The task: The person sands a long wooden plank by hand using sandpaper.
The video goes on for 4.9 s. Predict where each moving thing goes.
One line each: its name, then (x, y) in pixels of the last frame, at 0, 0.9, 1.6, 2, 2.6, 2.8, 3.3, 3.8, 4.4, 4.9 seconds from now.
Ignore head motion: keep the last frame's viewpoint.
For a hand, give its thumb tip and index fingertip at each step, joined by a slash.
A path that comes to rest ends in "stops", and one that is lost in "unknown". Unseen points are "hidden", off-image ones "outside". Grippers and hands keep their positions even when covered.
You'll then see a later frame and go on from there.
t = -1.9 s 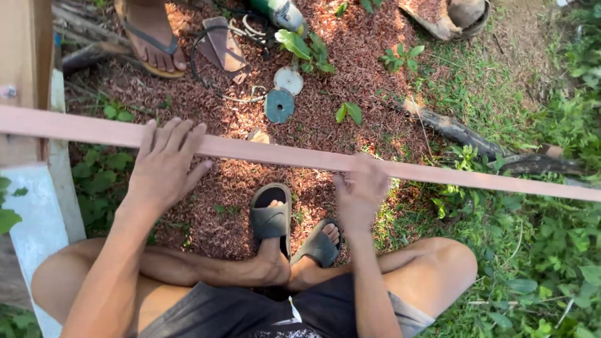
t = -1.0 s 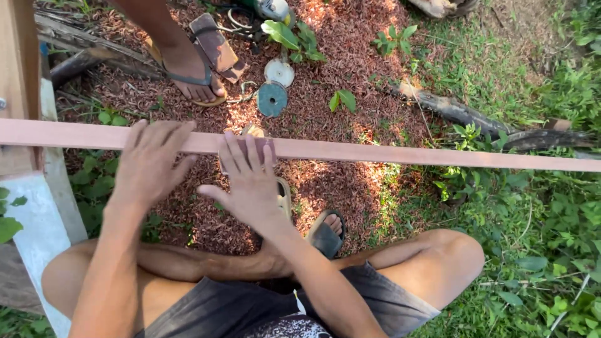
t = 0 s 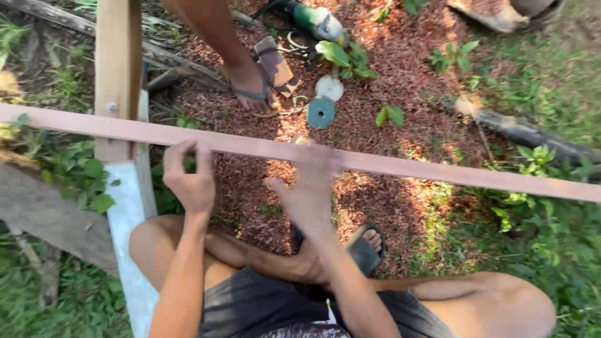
long pinkish wooden plank: (343, 161) (339, 155) (344, 157) (355, 155) (355, 159) (359, 156) (356, 156) (384, 151) (392, 156) (392, 156)
dark red sandpaper piece: (321, 161) (403, 166) (442, 173) (278, 156) (271, 155) (284, 161) (393, 158) (345, 152) (511, 180) (453, 177)
left hand: (212, 148)/(201, 143) (191, 139)/(211, 133) (201, 143)/(213, 133) (209, 145)/(221, 143) (225, 145)/(244, 145) (204, 144)/(226, 146) (270, 141)/(283, 144) (251, 120)/(261, 131) (467, 292)/(470, 306) (467, 312)/(469, 310)
right hand: (283, 173)/(307, 144) (363, 179)/(373, 155) (394, 183)/(431, 163) (253, 191)/(261, 151) (246, 178)/(262, 140) (262, 187)/(264, 155) (356, 172)/(378, 142) (322, 161)/(332, 132) (496, 187)/(496, 164) (451, 190)/(436, 171)

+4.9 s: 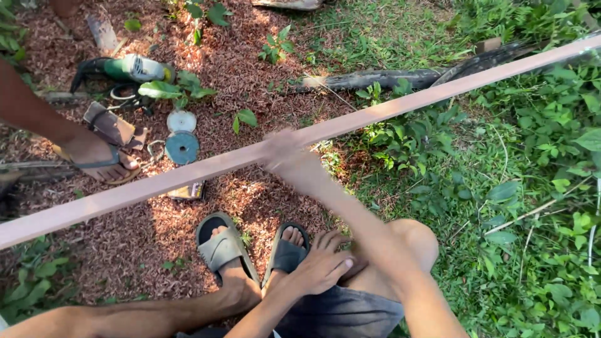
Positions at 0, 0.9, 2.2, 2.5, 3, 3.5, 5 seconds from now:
long pinkish wooden plank: (239, 158) (239, 158) (239, 158) (239, 158) (265, 148) (239, 167) (220, 163)
dark red sandpaper piece: (280, 150) (311, 139) (311, 142) (315, 143) (222, 158) hidden (331, 123)
left hand: (350, 260)/(357, 256) (347, 244)/(362, 241) (255, 177)/(250, 181) (137, 174)/(127, 171) (121, 178)/(100, 194) (121, 179)/(120, 192) (125, 199)/(120, 206)
right hand: (285, 162)/(262, 152) (299, 145)/(298, 132) (296, 152)/(295, 130) (298, 152)/(297, 132) (217, 164)/(203, 157) (351, 119)/(352, 104) (315, 120)/(323, 112)

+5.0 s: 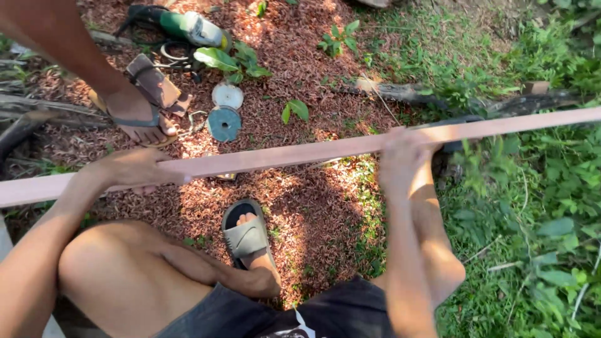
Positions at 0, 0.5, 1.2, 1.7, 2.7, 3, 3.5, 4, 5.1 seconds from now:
long pinkish wooden plank: (272, 157) (266, 159) (289, 157) (272, 157) (265, 154) (282, 156) (279, 158) stops
dark red sandpaper piece: (402, 146) (339, 205) (253, 191) (226, 165) (218, 170) (239, 167) (402, 150) (301, 155) (307, 155)
left hand: (187, 181)/(177, 185) (187, 179)/(171, 163) (233, 200)/(244, 184) (215, 174)/(213, 174) (213, 168)/(211, 164) (226, 170)/(226, 162) (202, 186)/(205, 155) (205, 185)/(197, 171) (210, 185)/(196, 174)
right hand: (389, 139)/(394, 131) (343, 192)/(327, 180) (254, 187)/(255, 176) (344, 181)/(343, 186) (235, 187)/(237, 161) (279, 183)/(288, 149) (396, 162)/(384, 146) (291, 156)/(281, 156) (294, 162)/(291, 138)

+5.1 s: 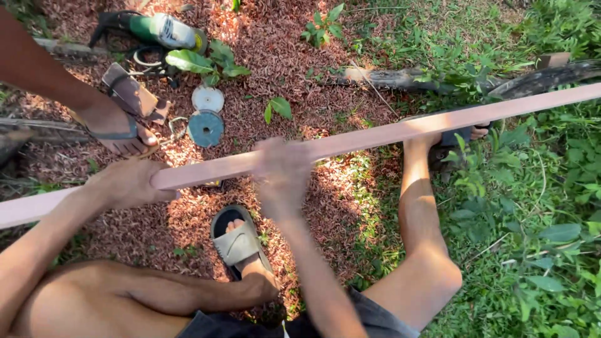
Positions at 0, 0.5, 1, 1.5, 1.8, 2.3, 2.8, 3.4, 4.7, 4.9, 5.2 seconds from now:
long pinkish wooden plank: (252, 161) (243, 160) (244, 162) (246, 161) (243, 163) (255, 160) (251, 159) (254, 159) (237, 165) (247, 162) (243, 165)
dark red sandpaper piece: (280, 158) (363, 141) (401, 132) (359, 141) (267, 163) (373, 140) (416, 137) (412, 134) (383, 137) (211, 177) (393, 142)
left hand: (178, 196)/(165, 185) (171, 196)/(167, 183) (172, 196)/(167, 182) (169, 197)/(165, 187) (170, 197)/(164, 190) (171, 197)/(169, 187) (169, 195)/(160, 187) (171, 195)/(163, 189) (168, 198)/(172, 173) (166, 199)/(172, 174) (165, 202)/(172, 174)
right hand: (267, 165)/(259, 141) (340, 162)/(359, 121) (401, 143)/(393, 114) (367, 157)/(340, 129) (264, 198)/(249, 153) (354, 166)/(347, 127) (405, 131)/(408, 121) (408, 146)/(401, 117) (367, 135)/(379, 119) (160, 212)/(184, 168) (364, 155)/(383, 135)

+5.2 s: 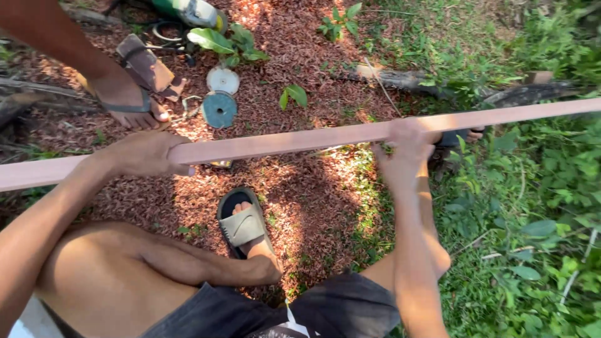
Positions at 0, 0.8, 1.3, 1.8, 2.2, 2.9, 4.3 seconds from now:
long pinkish wooden plank: (268, 145) (269, 144) (265, 142) (270, 143) (269, 138) (269, 140) (295, 139)
dark red sandpaper piece: (406, 135) (422, 138) (326, 136) (217, 157) (420, 126) (341, 133) (277, 149)
left hand: (193, 174)/(197, 149) (192, 171)/(188, 162) (169, 182)/(161, 151) (175, 142)/(161, 144) (147, 144)/(144, 130) (152, 150)/(150, 136) (144, 153)/(144, 131)
right hand: (376, 146)/(397, 128) (390, 142)/(421, 119) (295, 169)/(303, 143) (171, 200)/(187, 146) (398, 130)/(405, 121) (310, 143)/(334, 116) (259, 152)/(265, 135)

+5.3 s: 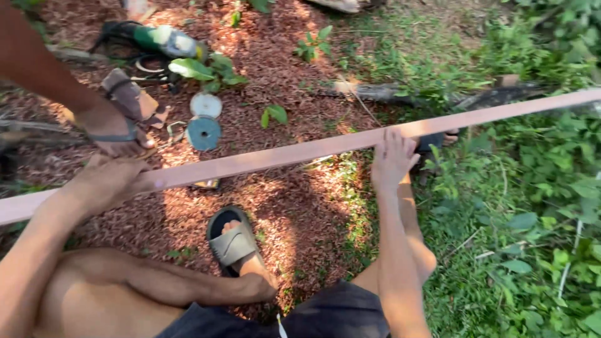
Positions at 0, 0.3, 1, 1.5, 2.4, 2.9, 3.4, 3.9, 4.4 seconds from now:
long pinkish wooden plank: (254, 161) (264, 162) (261, 159) (278, 158) (192, 170) (249, 164) (254, 160) (265, 157) (260, 157)
dark red sandpaper piece: (394, 144) (272, 172) (333, 149) (272, 172) (328, 155) (356, 147) (266, 166) (227, 179) (348, 144)
left hand: (159, 185)/(147, 182) (164, 194)/(148, 183) (155, 188)/(145, 187) (191, 191)/(179, 169) (11, 223)/outside outside (140, 202)/(114, 183) (165, 198)/(159, 155) (150, 197)/(140, 173)
right hand: (375, 148)/(384, 132) (252, 197)/(257, 175) (326, 164)/(319, 136) (250, 190)/(251, 161) unknown

